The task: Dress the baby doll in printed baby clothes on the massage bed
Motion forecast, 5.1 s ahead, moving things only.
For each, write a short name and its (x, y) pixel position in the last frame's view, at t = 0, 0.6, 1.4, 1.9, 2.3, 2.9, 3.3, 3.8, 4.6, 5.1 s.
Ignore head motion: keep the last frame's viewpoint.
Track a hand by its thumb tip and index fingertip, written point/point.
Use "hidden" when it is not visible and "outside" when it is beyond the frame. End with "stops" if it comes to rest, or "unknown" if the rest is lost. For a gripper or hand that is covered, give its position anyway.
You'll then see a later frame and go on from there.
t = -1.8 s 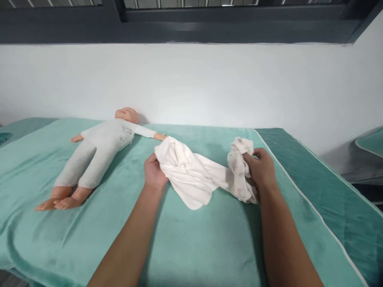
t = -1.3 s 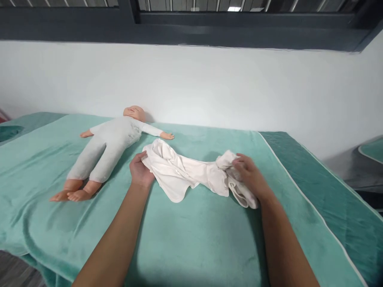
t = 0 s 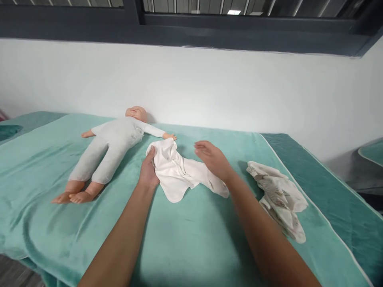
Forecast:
printed white baby shirt: (181, 170) (186, 164) (200, 162) (213, 143) (225, 156) (195, 180) (193, 186) (192, 175) (189, 172) (188, 173)
left hand: (156, 147)/(163, 145) (164, 156)/(167, 156) (187, 155)/(188, 142) (154, 136)/(164, 121) (124, 121)/(136, 111) (154, 142)/(151, 136) (174, 164)/(170, 158) (173, 151)/(166, 143) (176, 148)/(168, 143) (177, 150)/(170, 147)
right hand: (195, 152)/(194, 146) (204, 145)/(201, 142) (198, 140)/(192, 143) (232, 132)/(220, 126) (269, 133)/(252, 119) (235, 145)/(228, 138) (196, 165)/(199, 167) (195, 155)/(205, 143) stops

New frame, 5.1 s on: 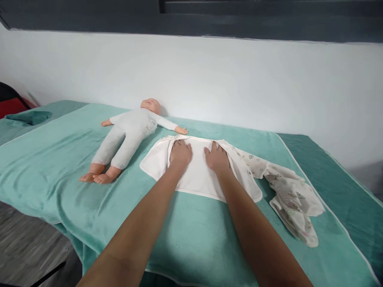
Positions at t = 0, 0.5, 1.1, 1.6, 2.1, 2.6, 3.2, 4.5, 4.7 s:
left hand: (189, 143)/(181, 141) (195, 153)/(190, 145) (193, 162)/(192, 153) stops
right hand: (207, 148)/(215, 142) (207, 147)/(215, 141) (202, 156)/(210, 147) (200, 168)/(199, 158) (261, 159)/(261, 153) (262, 169)/(257, 157) (241, 164)/(237, 158) (191, 164)/(194, 154) (191, 164)/(194, 155)

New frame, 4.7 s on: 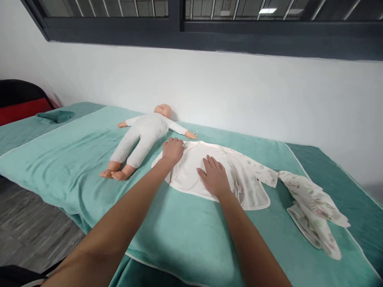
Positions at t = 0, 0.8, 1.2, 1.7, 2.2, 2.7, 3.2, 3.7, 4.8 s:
left hand: (182, 146)/(183, 146) (182, 155)/(182, 148) (181, 159)/(183, 150) (188, 174)/(177, 184) (176, 166)/(170, 178) (173, 163)/(167, 176) (184, 171)/(178, 180) (173, 163)/(170, 175) (169, 160)/(168, 173)
right hand: (200, 168)/(202, 159) (201, 167)/(203, 159) (208, 164)/(215, 156) (210, 167)/(220, 159) (199, 180)/(202, 167) (180, 183)/(187, 169) (187, 178)/(193, 166) (178, 180)/(183, 167) (173, 170)/(177, 160)

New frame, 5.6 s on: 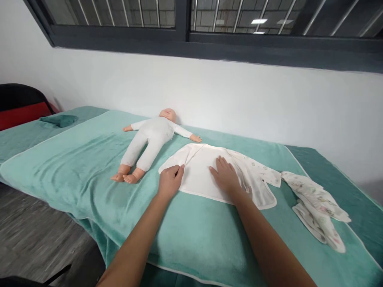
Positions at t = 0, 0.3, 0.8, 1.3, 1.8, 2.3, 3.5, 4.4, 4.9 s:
baby doll with white cloth body: (154, 132) (154, 132) (156, 132) (167, 131) (219, 154) (222, 163) (226, 171) stops
printed white baby shirt: (214, 172) (212, 173) (212, 173) (212, 173) (212, 173) (212, 173) (198, 175) stops
left hand: (183, 166)/(181, 177) (180, 163)/(178, 172) (145, 140)/(141, 135) (159, 125)/(163, 134) (214, 151)/(216, 155) (207, 161)/(209, 167) (179, 150)/(179, 149) (177, 149)/(176, 148) (187, 150)/(185, 152)
right hand: (211, 167)/(216, 159) (216, 164)/(219, 157) (176, 121)/(179, 122) (172, 110)/(177, 118) (223, 126)/(223, 131) (229, 138)/(234, 133) (194, 150)/(199, 147) (192, 153)/(197, 151) (192, 152)/(196, 150)

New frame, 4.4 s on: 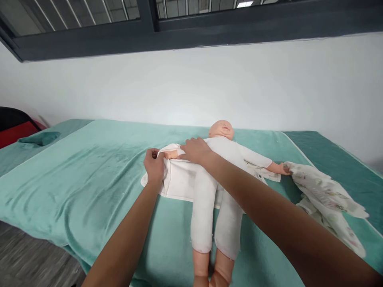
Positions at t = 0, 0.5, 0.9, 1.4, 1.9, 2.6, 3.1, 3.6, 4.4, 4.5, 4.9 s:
baby doll with white cloth body: (218, 171) (218, 171) (218, 170) (217, 169) (216, 168) (215, 167) (203, 168) stops
printed white baby shirt: (187, 179) (186, 180) (186, 179) (186, 180) (185, 178) (185, 178) (229, 186) (202, 178) (193, 168) stops
left hand: (161, 154)/(160, 153) (172, 153)/(171, 155) (167, 151)/(166, 153) (171, 151)/(171, 154) (173, 151)/(168, 149) (171, 152)/(168, 153) (191, 139)/(190, 142) (211, 155)/(213, 157) (143, 157)/(146, 148) (141, 160)/(144, 148) (183, 149)/(187, 146)
right hand: (178, 156)/(185, 152) (178, 155)/(184, 151) (176, 153)/(183, 147) (180, 150)/(183, 146) (223, 134)/(222, 133) (233, 145)/(239, 141) (219, 151)/(227, 141) stops

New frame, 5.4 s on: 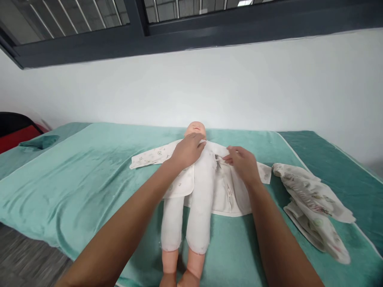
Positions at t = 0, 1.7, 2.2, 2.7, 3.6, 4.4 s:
baby doll with white cloth body: (191, 171) (183, 169) (186, 174) stops
printed white baby shirt: (206, 175) hidden (193, 164) (188, 163) (191, 167) (187, 169)
left hand: (204, 142)/(207, 139) (213, 152)/(217, 147) (190, 136)/(192, 136) (192, 138)/(186, 143) (188, 140)/(185, 143) (158, 199)/(163, 186)

